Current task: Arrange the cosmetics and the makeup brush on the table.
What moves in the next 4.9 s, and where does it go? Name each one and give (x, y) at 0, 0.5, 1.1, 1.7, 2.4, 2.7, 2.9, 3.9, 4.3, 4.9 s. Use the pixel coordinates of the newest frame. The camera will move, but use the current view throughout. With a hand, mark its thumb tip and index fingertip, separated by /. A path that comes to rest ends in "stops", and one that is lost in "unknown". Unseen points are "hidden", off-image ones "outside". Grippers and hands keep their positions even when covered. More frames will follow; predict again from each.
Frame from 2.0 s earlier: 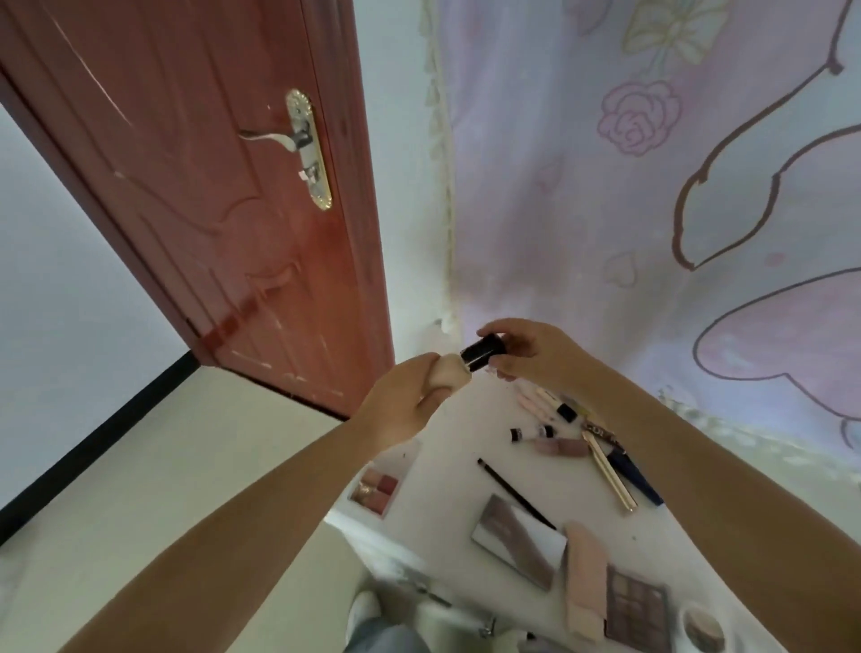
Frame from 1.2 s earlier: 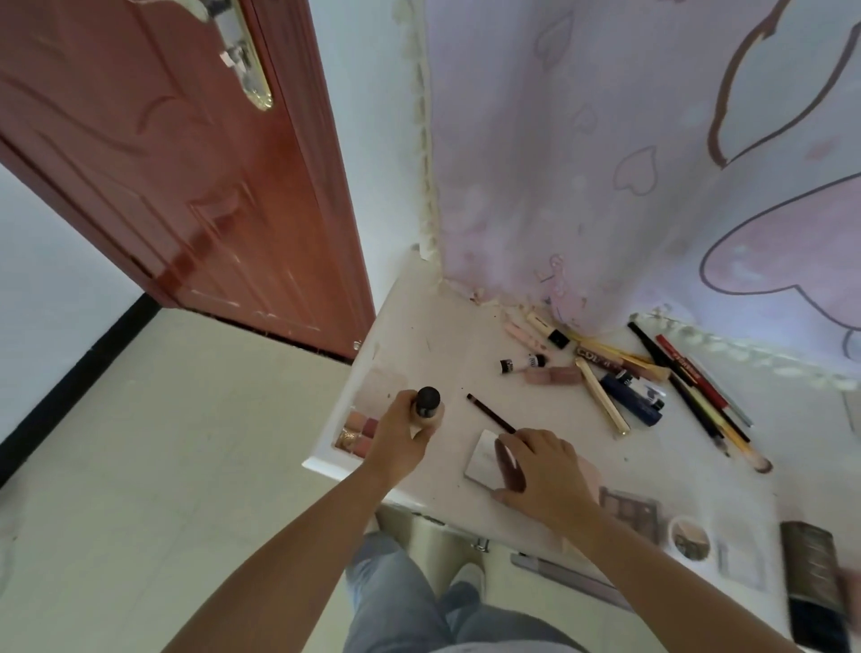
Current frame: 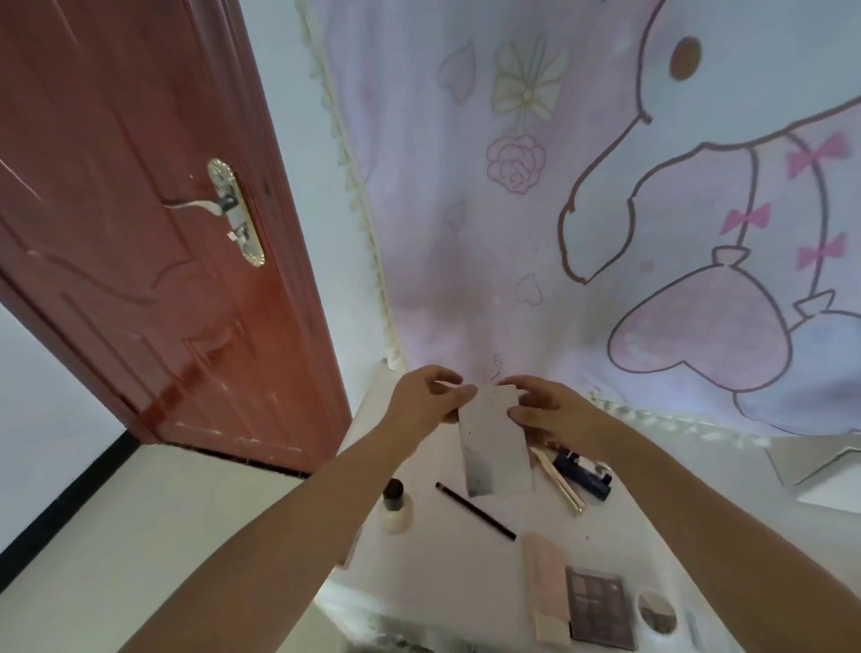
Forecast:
silver rectangular mirrored powder compact: (494, 439) (498, 345) (504, 299) (485, 303) (482, 305) (474, 371) (474, 458) (450, 551) stops
peach cosmetic tube: (546, 588) (546, 588) (546, 588) (546, 588) (546, 588) (546, 588) (546, 588) (546, 588) (546, 588) (532, 564)
left hand: (471, 383)/(463, 380) (482, 370)/(474, 335) (486, 291)/(473, 262) (459, 296)/(452, 266) (445, 314)/(450, 268) (428, 402)/(427, 365) (439, 498)/(429, 459) (424, 588)/(407, 550) (422, 584)/(408, 550) (469, 579)/(473, 560)
right hand: (508, 414)/(493, 394) (514, 341)/(522, 334) (504, 300)/(496, 297) (486, 300)/(470, 299) (492, 284)/(475, 289) (494, 332)/(494, 346) (494, 397)/(494, 427) (480, 497)/(473, 503) (514, 500)/(504, 495) outside/(551, 608)

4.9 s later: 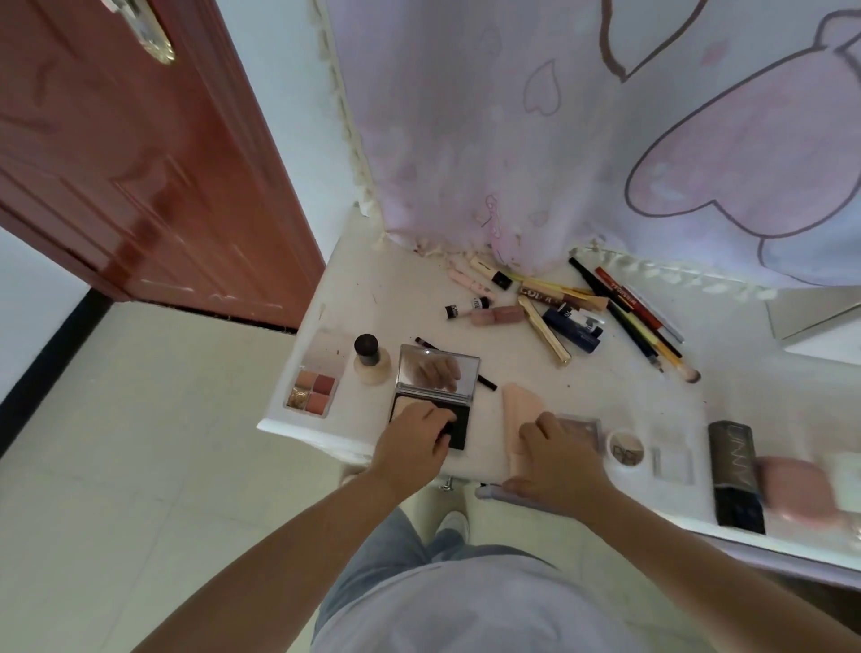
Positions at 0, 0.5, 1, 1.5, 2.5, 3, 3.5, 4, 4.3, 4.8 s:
peach cosmetic tube: (521, 424) (558, 409) (644, 374) (648, 327) (528, 463) (546, 443) (579, 449) stops
nine-shade brown eyeshadow palette: (579, 434) (579, 434) (579, 434) (579, 434) (579, 434) (579, 434) (586, 449) (650, 437) (839, 381) outside
left hand: (449, 424)/(453, 407) (511, 444)/(520, 383) (553, 399)/(545, 375) (538, 325)/(548, 316) (503, 466)/(492, 448) (498, 452)/(471, 456) (497, 472)/(472, 457) (585, 461)/(524, 394) (688, 398)/(616, 322) (748, 336)/(739, 233)
right hand: (494, 490)/(526, 445) (563, 422)/(557, 409) (611, 371)/(590, 379) (592, 331)/(615, 318) (530, 409)/(507, 390) (510, 391)/(496, 385) (569, 463)/(549, 413) (607, 455)/(586, 422) (684, 398)/(650, 355) (834, 269)/(801, 281)

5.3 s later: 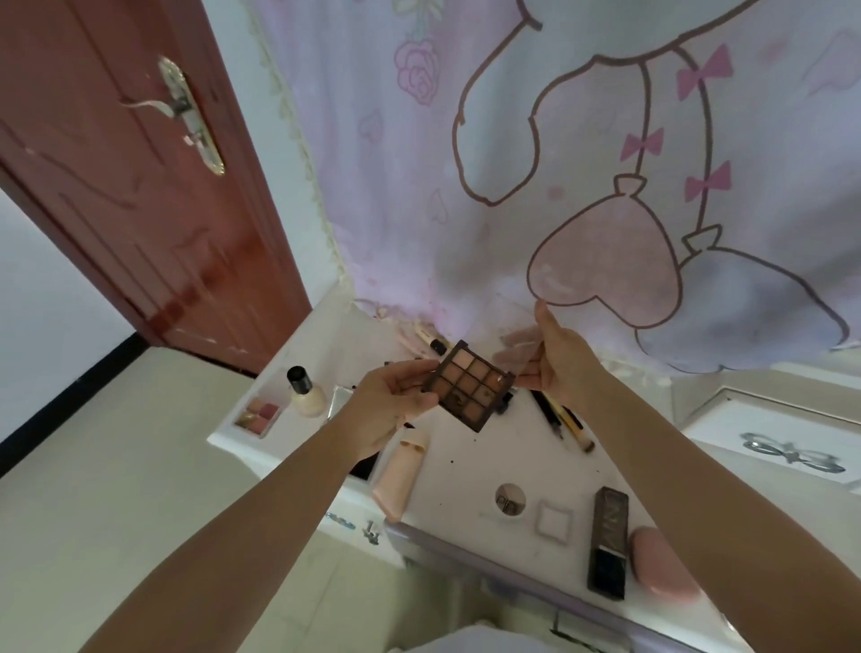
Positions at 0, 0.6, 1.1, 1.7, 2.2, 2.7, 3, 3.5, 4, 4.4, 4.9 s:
nine-shade brown eyeshadow palette: (470, 385) (448, 502) (447, 498) (458, 506) stops
round white concealer pot: (510, 499) (510, 499) (510, 499) (507, 499) (505, 431) (483, 460) (472, 468) (457, 476) (488, 533) (509, 528) (516, 516)
clear round lid with lettering: (510, 498) (510, 498) (510, 498) (507, 497) (499, 429) (478, 452) (478, 465) (504, 464) (544, 485) (526, 487) (525, 488)
left hand: (425, 408)/(439, 373) (428, 525)/(420, 498) (428, 514)/(421, 493) (424, 509)/(418, 504) (490, 418)/(483, 394) (480, 444)/(473, 448) (464, 441)/(454, 471) (444, 444)/(461, 480) (476, 512)/(500, 534) (483, 525)/(518, 535) (502, 512)/(518, 536)
right hand: (533, 306)/(502, 345) (485, 439)/(477, 450) (482, 446)/(476, 452) (498, 511)/(503, 474) (513, 415)/(493, 426) (492, 430)/(466, 462) (480, 440)/(452, 463) (494, 474)/(494, 441) (531, 503)/(535, 471) (530, 498)/(512, 457) (529, 502)/(508, 458)

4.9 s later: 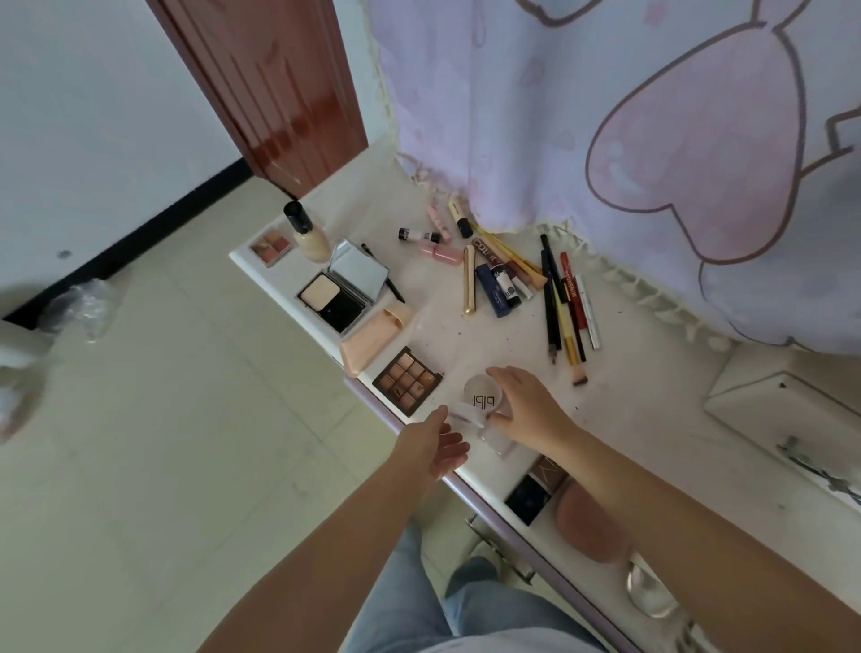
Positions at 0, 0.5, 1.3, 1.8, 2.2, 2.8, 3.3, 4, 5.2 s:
small clear square case with white powder: (498, 440) (498, 440) (499, 428) (518, 427) (501, 430) (487, 456) (498, 437) stops
dark square UNNY bottle: (546, 474) (546, 474) (546, 474) (546, 474) (546, 474) (546, 474) (564, 451) (563, 416) (488, 350)
black square bottle cap: (526, 501) (526, 501) (526, 501) (526, 501) (526, 501) (526, 501) (523, 501) (615, 374) (765, 343)
left hand: (451, 407)/(458, 434) (454, 415)/(443, 415) (473, 444)/(464, 410) (491, 440)/(506, 394) (474, 446)/(479, 426) (467, 460)/(466, 454) (446, 471)/(447, 450) (573, 424)/(554, 366) (477, 348)/(460, 323)
right hand: (484, 409)/(484, 362) (491, 415)/(490, 369) (502, 451)/(508, 435) (529, 432)/(519, 410) (535, 387)/(523, 409) (519, 415)/(535, 441) (556, 526)/(533, 503) (594, 375)/(627, 315) (750, 314)/(739, 325)

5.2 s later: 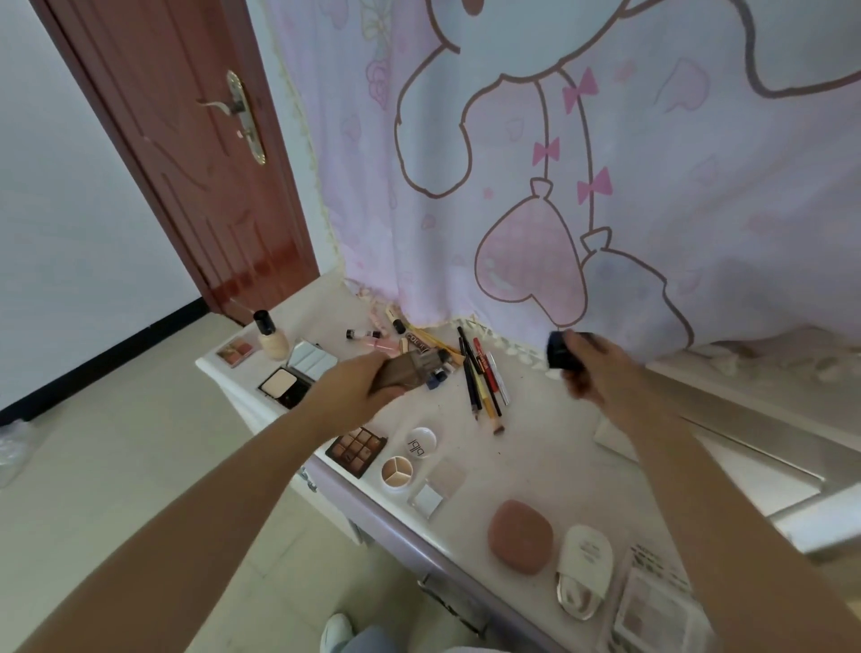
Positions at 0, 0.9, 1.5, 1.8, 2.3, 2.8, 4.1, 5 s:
dark square UNNY bottle: (406, 372) (456, 476) (483, 482) (478, 484) (484, 492) stops
black square bottle cap: (568, 350) (494, 454) (495, 475) (487, 475) (487, 464) stops
pink rounded powder compact: (521, 537) (521, 537) (521, 537) (512, 521) (507, 519) (495, 498) (516, 495) (858, 553)
left hand: (403, 382)/(391, 369) (462, 493)/(453, 483) (486, 503)/(493, 480) (476, 500)/(490, 475) (461, 533)/(477, 499) (484, 555)/(510, 503) (496, 569)/(525, 528) (700, 601)/(687, 558)
right hand: (562, 338)/(558, 346) (487, 427)/(495, 460) (550, 513)/(548, 515) (502, 575)/(525, 511) (493, 564)/(522, 505) (496, 564)/(519, 499) (593, 535)/(586, 535) (841, 553)/(821, 558)

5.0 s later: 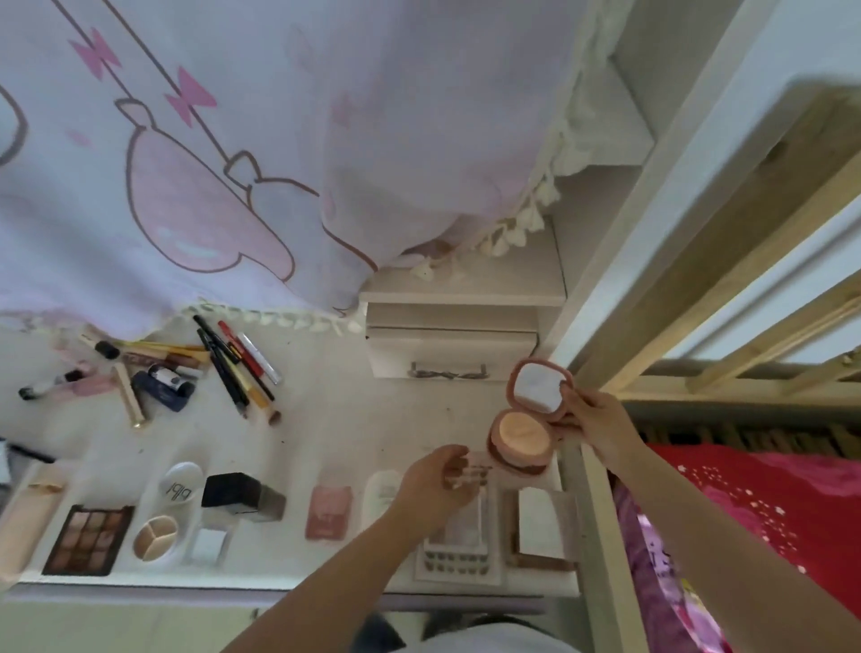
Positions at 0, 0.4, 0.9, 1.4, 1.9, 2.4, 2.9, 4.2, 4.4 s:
pink rounded powder compact: (529, 420) (542, 417) (509, 442) stops
silver-white square compact: (546, 522) (546, 522) (546, 522) (537, 518) (464, 444) (434, 366) (449, 368) (493, 393) (471, 361)
left hand: (476, 486)/(465, 449) (447, 478)/(445, 449) (436, 475)/(440, 456) (441, 491)/(454, 468) (447, 440)/(452, 406) (396, 353)/(404, 346) (424, 372)/(413, 362) (459, 380)/(459, 359) (442, 349)/(447, 346)
right hand: (558, 385)/(550, 393) (548, 384)/(543, 397) (544, 408)/(550, 422) (539, 602)/(535, 521) (462, 466)/(463, 441) (477, 393)/(460, 356) (465, 367)/(471, 344) (494, 335)/(502, 358) (488, 371)/(484, 334)

